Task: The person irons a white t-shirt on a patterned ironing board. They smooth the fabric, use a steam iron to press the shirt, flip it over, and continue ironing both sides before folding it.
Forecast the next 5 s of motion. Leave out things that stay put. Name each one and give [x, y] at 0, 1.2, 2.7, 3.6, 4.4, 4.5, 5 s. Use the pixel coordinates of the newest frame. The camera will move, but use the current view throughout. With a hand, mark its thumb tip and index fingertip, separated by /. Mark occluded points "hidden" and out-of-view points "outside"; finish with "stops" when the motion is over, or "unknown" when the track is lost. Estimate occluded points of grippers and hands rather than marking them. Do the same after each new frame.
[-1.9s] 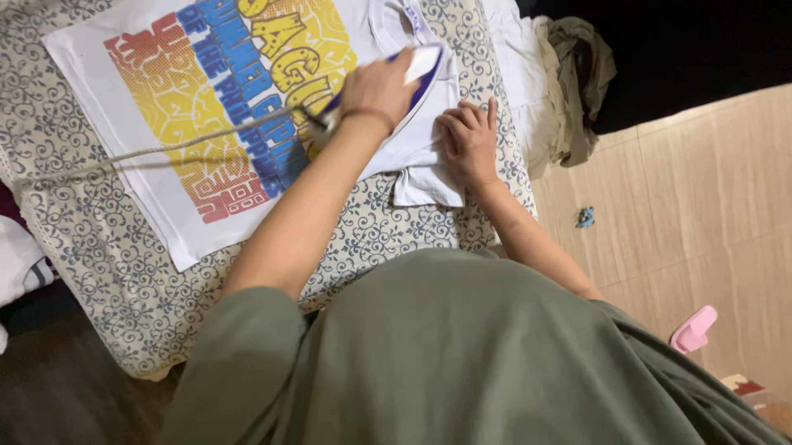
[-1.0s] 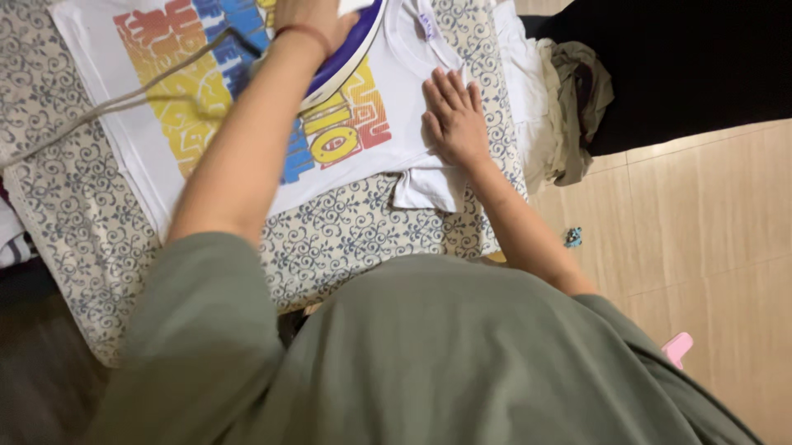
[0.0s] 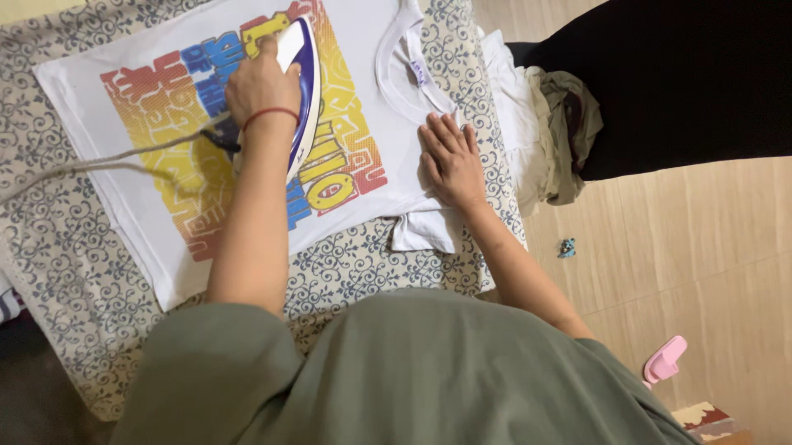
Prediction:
purple and white iron: [282, 99] [227, 260] [312, 296] [312, 296] [312, 296] [312, 296] [312, 287]
white t-shirt with colorful print: [247, 138] [287, 199] [289, 221] [287, 207] [290, 199] [289, 199] [288, 191]
left hand: [299, 63]/[275, 36] [249, 259]/[230, 224] [408, 250]/[409, 246] [455, 254]/[453, 220] [460, 258]/[460, 224] [461, 256]/[461, 223] [336, 281]/[314, 255]
right hand: [426, 154]/[424, 124] [401, 175]/[406, 159] [472, 247]/[467, 239] [460, 130]/[461, 142] [457, 140]/[456, 146] [464, 124]/[466, 128] [455, 154]/[463, 150]

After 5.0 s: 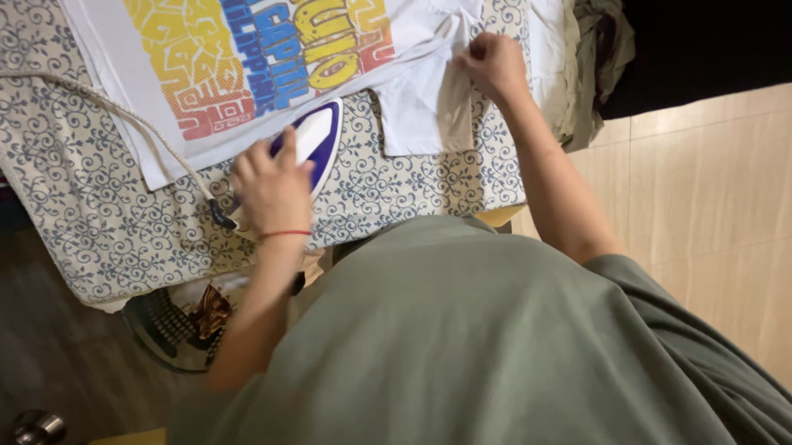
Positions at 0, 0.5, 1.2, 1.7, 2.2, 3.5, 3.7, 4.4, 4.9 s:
purple and white iron: [290, 171] [406, 122] [391, 126] [456, 95] [470, 95] [306, 174] [229, 210] [77, 223] [108, 221]
white t-shirt with colorful print: [272, 59] [267, 30] [267, 30] [267, 30] [267, 30] [267, 30] [267, 30] [267, 30] [263, 72]
left hand: [315, 162]/[293, 126] [438, 118]/[441, 85] [421, 119]/[419, 81] [491, 96]/[501, 63] [511, 94]/[521, 62] [329, 166]/[324, 133] [222, 189]/[216, 163] [120, 223]/[87, 191] [188, 166]/[182, 157]
right hand: [461, 53]/[470, 51] [475, 145]/[481, 150] [476, 144]/[481, 148] [488, 145]/[490, 152] [502, 158]/[500, 166] [419, 113]/[421, 84] [389, 117]/[393, 76] [407, 166]/[412, 127] [430, 120]/[440, 93]

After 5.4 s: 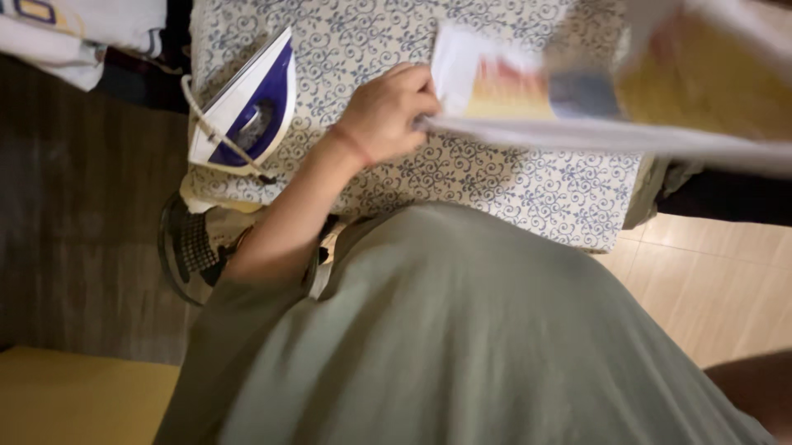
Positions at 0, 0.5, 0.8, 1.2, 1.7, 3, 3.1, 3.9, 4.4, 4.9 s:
purple and white iron: [247, 111] [247, 111] [247, 111] [247, 111] [247, 111] [247, 111] [247, 111] [247, 111] [306, 31] outside
white t-shirt with colorful print: [625, 93] [500, 172] [492, 136] [504, 144] [521, 122] [521, 106] [523, 112] [499, 109] stops
left hand: [428, 125]/[430, 120] [313, 140]/[303, 126] [399, 113]/[397, 87] outside [567, 6]/outside [550, 24]/outside [540, 18]/outside [349, 108]/[354, 80] [314, 27]/outside outside
right hand: [648, 139]/[666, 118] [670, 41]/[683, 19] [575, 19]/outside outside [586, 29]/[593, 34] outside outside [573, 24]/outside [579, 37]/[590, 37] [584, 45]/[587, 42]

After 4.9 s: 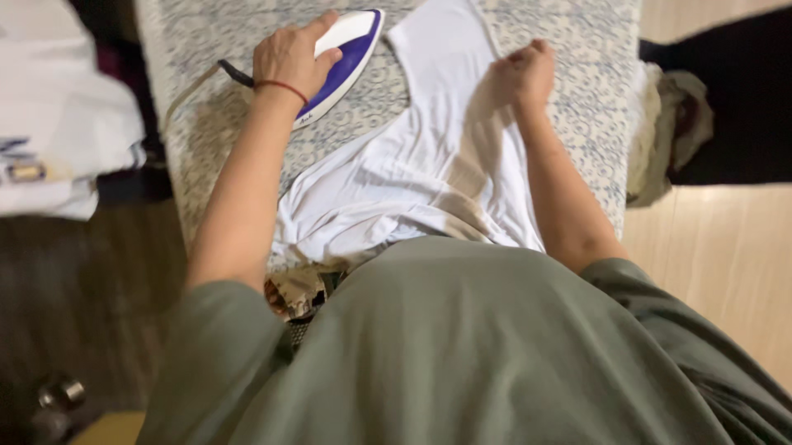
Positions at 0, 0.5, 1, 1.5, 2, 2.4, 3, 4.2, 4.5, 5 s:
purple and white iron: [324, 66] [451, 22] [427, 37] [498, 18] [413, 22] outside [420, 19] [426, 2] outside [460, 26]
left hand: [337, 55]/[332, 14] [467, 21]/outside [424, 59]/[445, 33] [509, 29]/[531, 1] [408, 43]/[426, 15] outside [419, 24]/outside [423, 7]/outside outside [459, 41]/[479, 14]
right hand: [515, 54]/[519, 50] [512, 62]/[518, 68] [503, 77]/[512, 77] [520, 84]/[522, 86] [501, 65]/[501, 59] [457, 74]/[468, 41] [462, 73]/[473, 40] [468, 69]/[488, 39] [469, 66]/[488, 37] [509, 87]/[523, 69]

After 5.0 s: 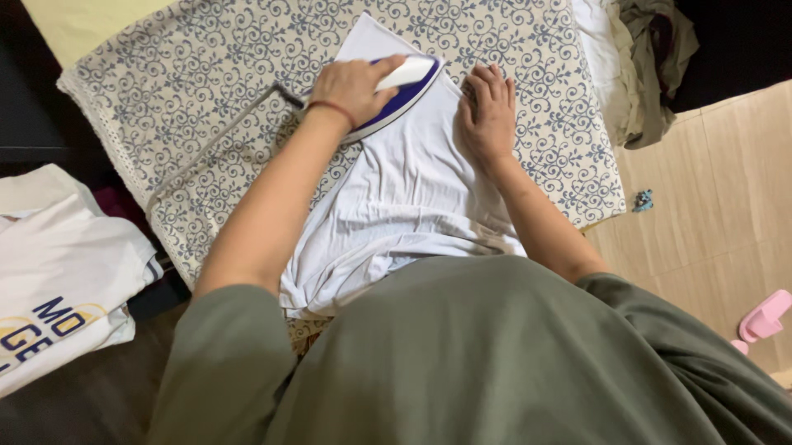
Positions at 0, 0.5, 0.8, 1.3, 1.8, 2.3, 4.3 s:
purple and white iron: [377, 96] [403, 78] [346, 123] [405, 70] [360, 81] [356, 31] [184, 264]
white t-shirt with colorful print: [396, 198] [396, 198] [396, 198] [396, 198] [396, 198] [396, 198] [350, 184]
left hand: [394, 91]/[401, 59] [423, 68]/[427, 34] [361, 124]/[367, 91] [422, 56]/[422, 21] [367, 64]/[349, 28] [365, 7]/outside [238, 178]/[212, 162]
right hand: [464, 101]/[471, 78] [464, 99]/[472, 88] [462, 97]/[471, 84] [465, 98]/[473, 83] [417, 101]/[415, 65] [419, 103]/[418, 66] [512, 5]/outside

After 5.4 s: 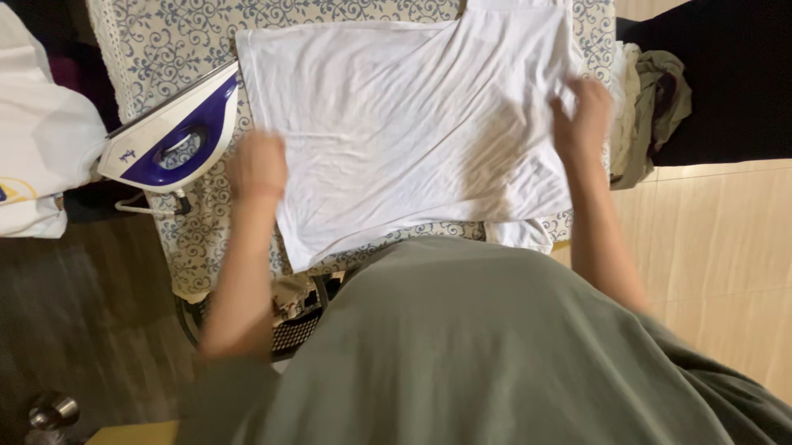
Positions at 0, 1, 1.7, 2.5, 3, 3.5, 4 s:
white t-shirt with colorful print: [415, 133] [416, 121] [412, 121] [411, 124] [419, 117] [429, 105] [426, 106]
left hand: [277, 140]/[273, 150] [286, 24]/[285, 24] [277, 43]/[273, 27] [252, 45]/[246, 30] outside [334, 92]/[308, 60] outside/[276, 5]
right hand: [552, 100]/[565, 81] outside outside outside/[587, 6] outside outside outside

